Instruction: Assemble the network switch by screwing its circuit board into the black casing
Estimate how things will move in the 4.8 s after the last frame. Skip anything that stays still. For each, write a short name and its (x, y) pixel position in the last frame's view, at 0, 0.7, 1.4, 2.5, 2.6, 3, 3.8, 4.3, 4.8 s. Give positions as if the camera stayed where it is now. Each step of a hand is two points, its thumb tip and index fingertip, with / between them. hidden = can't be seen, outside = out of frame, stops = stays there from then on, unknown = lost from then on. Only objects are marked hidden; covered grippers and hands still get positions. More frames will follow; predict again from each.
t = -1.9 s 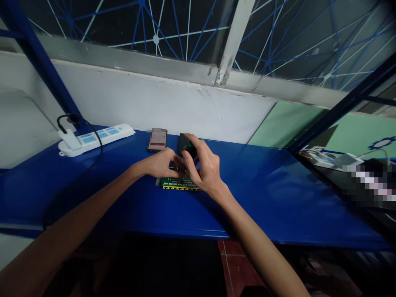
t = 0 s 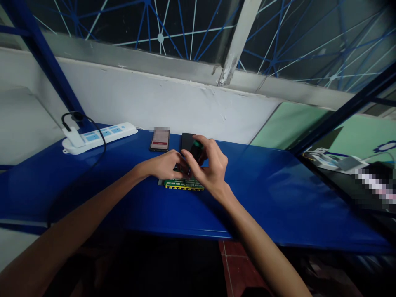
green and black screwdriver: (195, 152) (193, 147) (213, 139) stops
left hand: (187, 178)/(189, 179) (187, 177)/(187, 179) (187, 171)/(191, 168) (185, 165)/(186, 167) (187, 166)/(185, 164) (189, 164)/(187, 162) (188, 161)/(188, 160) stops
right hand: (187, 152)/(191, 138) (192, 152)/(189, 136) (216, 137)/(223, 121) (213, 139)/(219, 126) (216, 137)/(223, 124) (221, 134)/(229, 120) (222, 134)/(230, 120) (218, 136)/(226, 123) (217, 137)/(226, 122)

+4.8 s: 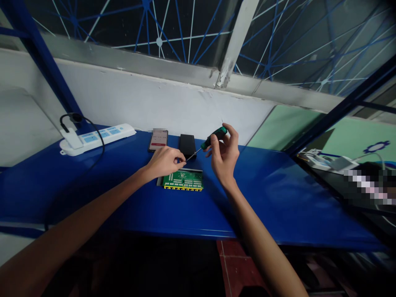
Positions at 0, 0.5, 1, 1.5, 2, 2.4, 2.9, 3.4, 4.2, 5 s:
green and black screwdriver: (210, 140) (209, 139) (183, 139) (180, 143) stops
left hand: (184, 162)/(185, 162) (188, 160)/(189, 159) (177, 160)/(178, 160) (176, 163)/(177, 164) (174, 163)/(177, 165) (176, 162)/(172, 163) (174, 162)/(172, 165) stops
right hand: (214, 139)/(223, 124) (212, 137)/(220, 123) (182, 137)/(185, 122) (181, 142)/(182, 126) (182, 140)/(179, 127) (172, 136)/(171, 126) (177, 142)/(175, 123) stops

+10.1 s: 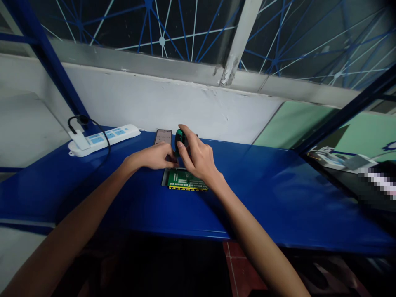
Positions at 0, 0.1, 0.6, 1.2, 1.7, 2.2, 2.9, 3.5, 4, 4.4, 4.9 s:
green and black screwdriver: (179, 142) (179, 142) (183, 143) (182, 143) (183, 144) (184, 143) (180, 143) (183, 144) (221, 132) (227, 164) (228, 171)
network switch with green circuit board in black casing: (185, 179) (185, 179) (185, 179) (185, 179) (185, 179) (185, 179) (185, 179) (185, 179) (185, 179) (188, 180) (191, 167)
left hand: (177, 166)/(175, 168) (178, 166)/(174, 167) (178, 166)/(176, 168) (177, 166)/(175, 168) (175, 167)/(178, 170) (175, 167)/(177, 170) (174, 168)/(177, 171) (175, 168)/(178, 170) (184, 178)/(191, 162) (194, 194)/(204, 171) (199, 178)/(203, 157)
right hand: (181, 144)/(179, 124) (181, 144)/(179, 124) (181, 144)/(179, 125) (180, 144)/(178, 126) (179, 144)/(181, 129) (177, 144)/(180, 130) (178, 144)/(177, 127) (180, 144)/(179, 127) (220, 127)/(226, 114) (224, 154)/(225, 152) (220, 153)/(226, 147)

